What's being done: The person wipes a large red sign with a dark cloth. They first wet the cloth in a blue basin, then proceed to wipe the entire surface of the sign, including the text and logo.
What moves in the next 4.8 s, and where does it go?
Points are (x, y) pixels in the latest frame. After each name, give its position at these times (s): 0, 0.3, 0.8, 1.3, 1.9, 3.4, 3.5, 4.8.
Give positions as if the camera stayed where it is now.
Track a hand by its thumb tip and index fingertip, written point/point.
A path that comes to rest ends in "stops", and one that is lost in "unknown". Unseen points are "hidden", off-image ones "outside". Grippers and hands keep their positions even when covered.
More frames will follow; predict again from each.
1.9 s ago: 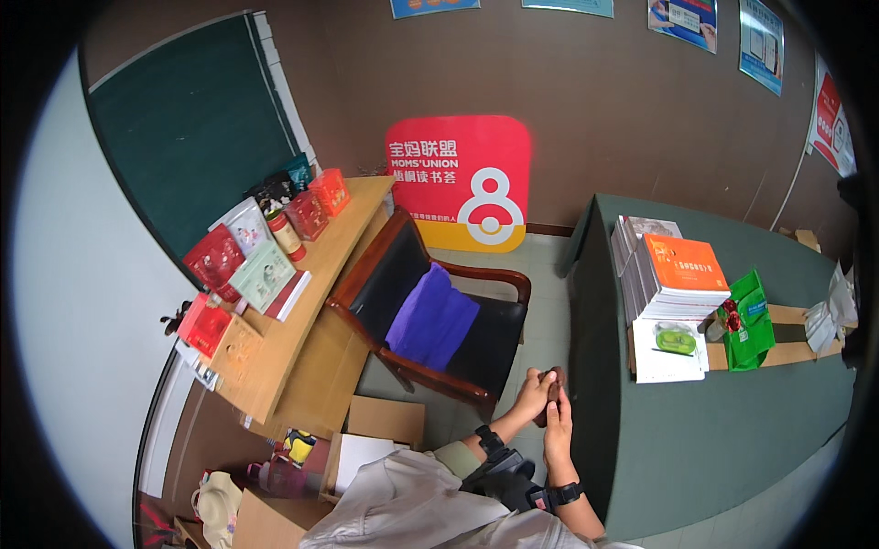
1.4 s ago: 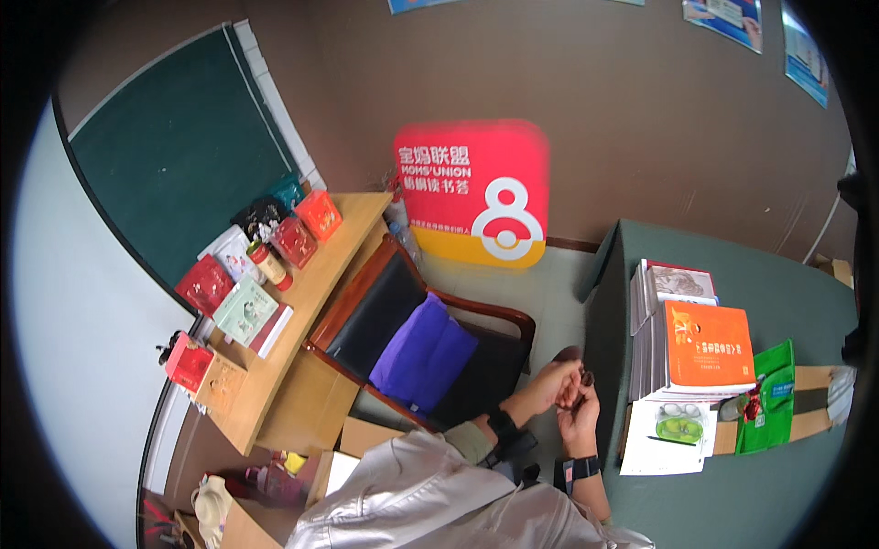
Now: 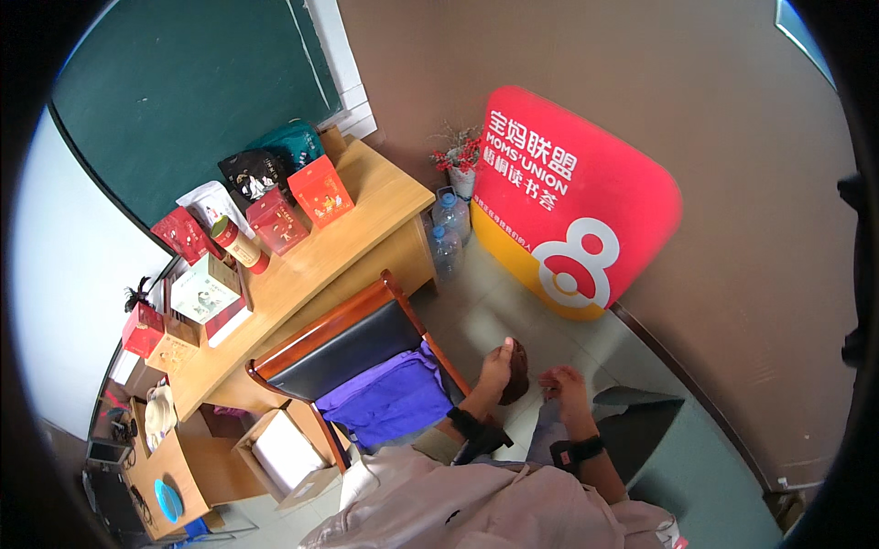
dark brown cloth: (516, 372) (536, 323) (582, 291) (590, 264) (561, 219) (580, 164) (577, 168) (553, 179)
left hand: (507, 338)/(514, 350) (541, 309)/(531, 301) (573, 304)/(555, 284) (582, 292)/(581, 261) (559, 199)/(562, 208) (527, 159)/(533, 150) (530, 162)/(535, 153) (541, 168)/(560, 171)
right hand: (555, 369)/(549, 372) (542, 336)/(546, 322) (600, 276)/(596, 275) (596, 265)/(583, 257) (580, 222)/(573, 211) (615, 180)/(609, 171) (617, 180)/(609, 172) (566, 180)/(566, 176)

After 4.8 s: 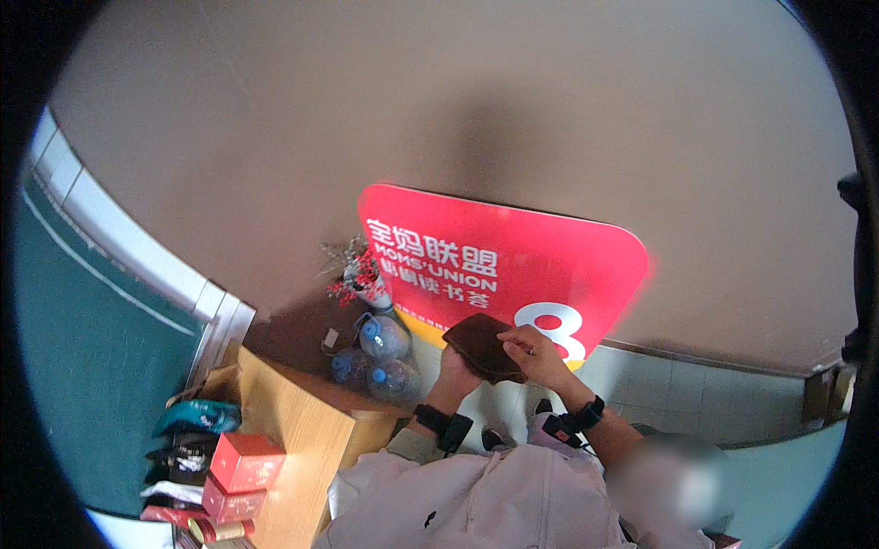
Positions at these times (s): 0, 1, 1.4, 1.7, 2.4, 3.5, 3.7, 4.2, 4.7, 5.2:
dark brown cloth: (483, 346) (581, 305) (627, 256) (633, 249) (517, 213) (652, 277) (636, 255) (638, 252) (527, 207) (595, 226)
left hand: (462, 329)/(487, 322) (483, 215)/(481, 206) (481, 210)/(483, 208) (483, 204)/(484, 203) (488, 189)/(491, 187) stops
right hand: (502, 349)/(498, 335) (598, 301)/(596, 292) (620, 266)/(636, 256) (621, 255)/(638, 248) (516, 223)/(518, 208) (663, 276)/(669, 266) (656, 257)/(667, 252) (639, 247)/(658, 245) (524, 221)/(519, 207) (591, 236)/(591, 220)

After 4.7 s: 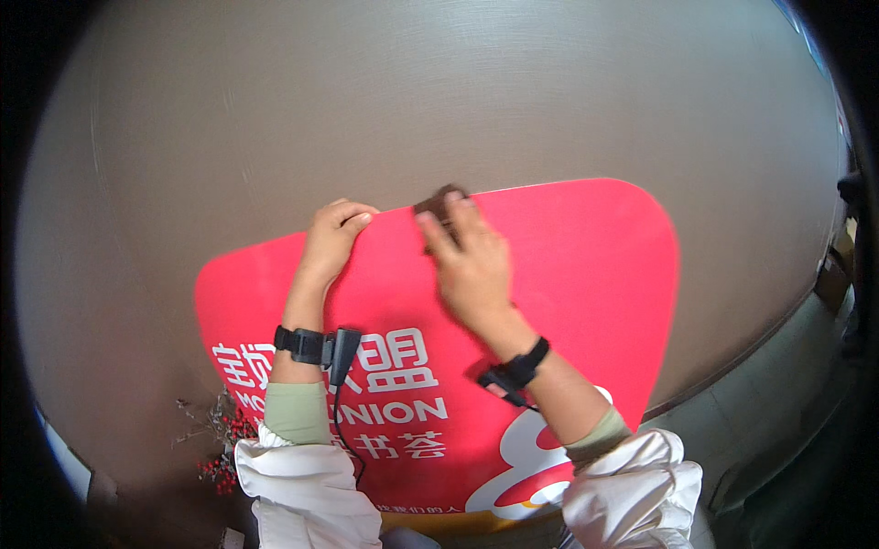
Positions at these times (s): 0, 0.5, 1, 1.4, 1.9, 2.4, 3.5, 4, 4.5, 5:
dark brown cloth: (444, 217) (568, 203) (654, 285) (633, 288) (426, 346) (646, 319) (493, 380) (638, 362) (593, 241) (549, 211)
left hand: (366, 216)/(373, 215) (361, 226)/(365, 218) (359, 225)/(361, 217) (364, 223)/(366, 215) (363, 226)/(365, 218) (360, 221)/(363, 214) (364, 223)/(365, 214) (366, 222)/(367, 214) (378, 221)/(380, 212) (337, 236)/(327, 210)
right hand: (448, 250)/(429, 217) (569, 227)/(559, 192) (658, 275)/(670, 258) (630, 288)/(644, 264) (438, 382)/(417, 356) (643, 330)/(652, 303) (493, 406)/(484, 390) (647, 357)/(657, 343) (583, 248)/(591, 215) (552, 229)/(545, 189)

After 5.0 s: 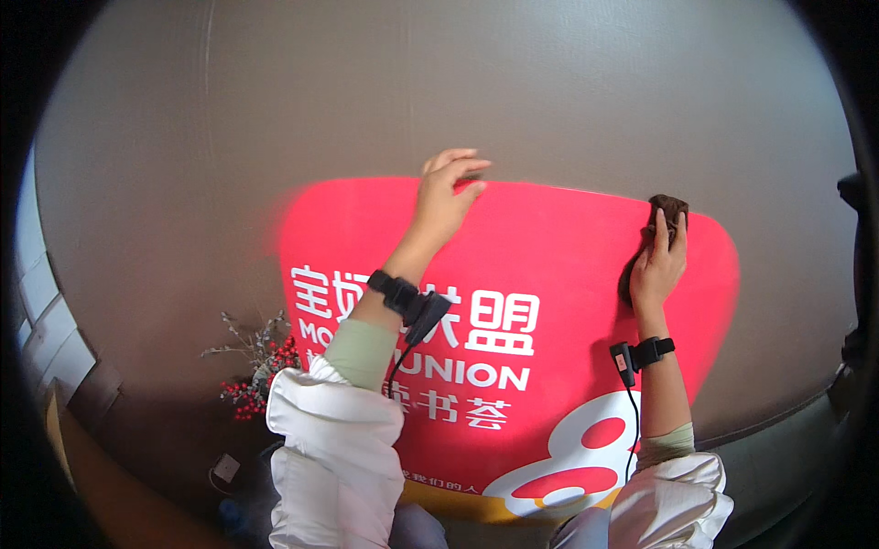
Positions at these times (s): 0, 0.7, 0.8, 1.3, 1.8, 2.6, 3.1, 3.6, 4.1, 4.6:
dark brown cloth: (659, 231) (501, 208) (489, 204) (497, 209) (386, 190) (292, 240) (419, 212) (562, 310) (357, 298) (493, 311)
left hand: (485, 194)/(481, 167) (450, 253)/(441, 214) (475, 236)/(467, 201) (535, 231)/(534, 195) (414, 210)/(412, 175) (296, 228)/(283, 217) (450, 220)/(430, 182) (575, 338)/(595, 306) (376, 301)/(357, 278) (509, 336)/(525, 309)
right hand: (657, 246)/(662, 211) (484, 248)/(514, 196) (467, 246)/(502, 197) (594, 247)/(597, 207) (628, 262)/(620, 207) (624, 262)/(622, 208) (620, 264)/(620, 208) (624, 260)/(619, 206) (623, 261)/(615, 207) (630, 256)/(625, 206)

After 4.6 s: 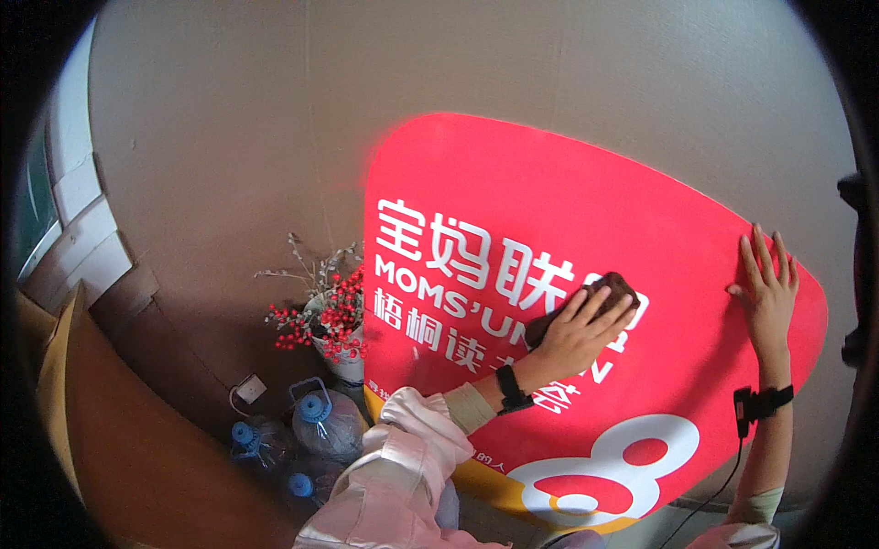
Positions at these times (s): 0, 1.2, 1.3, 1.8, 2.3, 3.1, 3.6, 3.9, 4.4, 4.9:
dark brown cloth: (593, 302) (407, 234) (422, 214) (393, 166) (378, 211) (571, 162) (741, 243) (753, 256) (744, 250) (794, 305)
left hand: (601, 332)/(627, 309) (430, 244)/(420, 209) (445, 224)/(439, 185) (409, 172)/(394, 141) (376, 205)/(359, 194) (593, 176)/(587, 130) (747, 260)/(761, 218) (737, 273)/(758, 216) (641, 248)/(677, 189) (636, 245)/(671, 189)
right hand: (736, 288)/(747, 236) (751, 287)/(759, 239) (752, 286)/(759, 239) (753, 288)/(759, 239) (745, 287)/(753, 237) (723, 286)/(749, 236) (766, 286)/(785, 253) (741, 278)/(762, 247) (722, 259)/(748, 230) (786, 311)/(806, 292)

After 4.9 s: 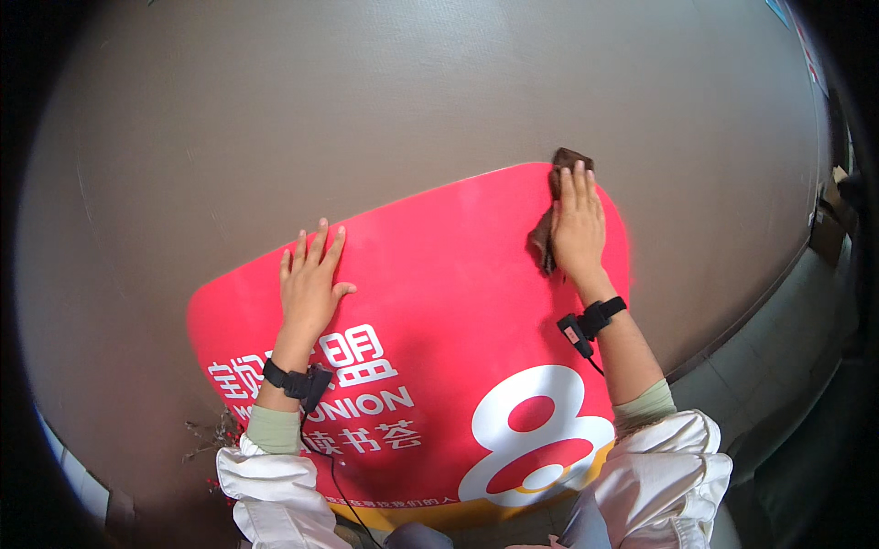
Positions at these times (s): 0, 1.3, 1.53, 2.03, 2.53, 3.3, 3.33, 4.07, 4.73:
dark brown cloth: (563, 192) (613, 278) (536, 260) (386, 374) (585, 321) (631, 341) (629, 338) (418, 345) (417, 350)
left hand: (351, 290)/(341, 230) (350, 291)/(340, 229) (351, 293)/(342, 229) (342, 293)/(336, 230) (340, 295)/(336, 234) (342, 293)/(338, 233) (343, 293)/(338, 233) (343, 330)/(342, 293) (445, 377)/(438, 342)
right hand: (559, 205)/(566, 170) (601, 283)/(622, 261) (527, 286)/(528, 254) (400, 408)/(375, 394) (582, 347)/(577, 325) (623, 349)/(644, 331) (619, 348)/(640, 329) (407, 378)/(406, 348) (485, 360)/(445, 317)

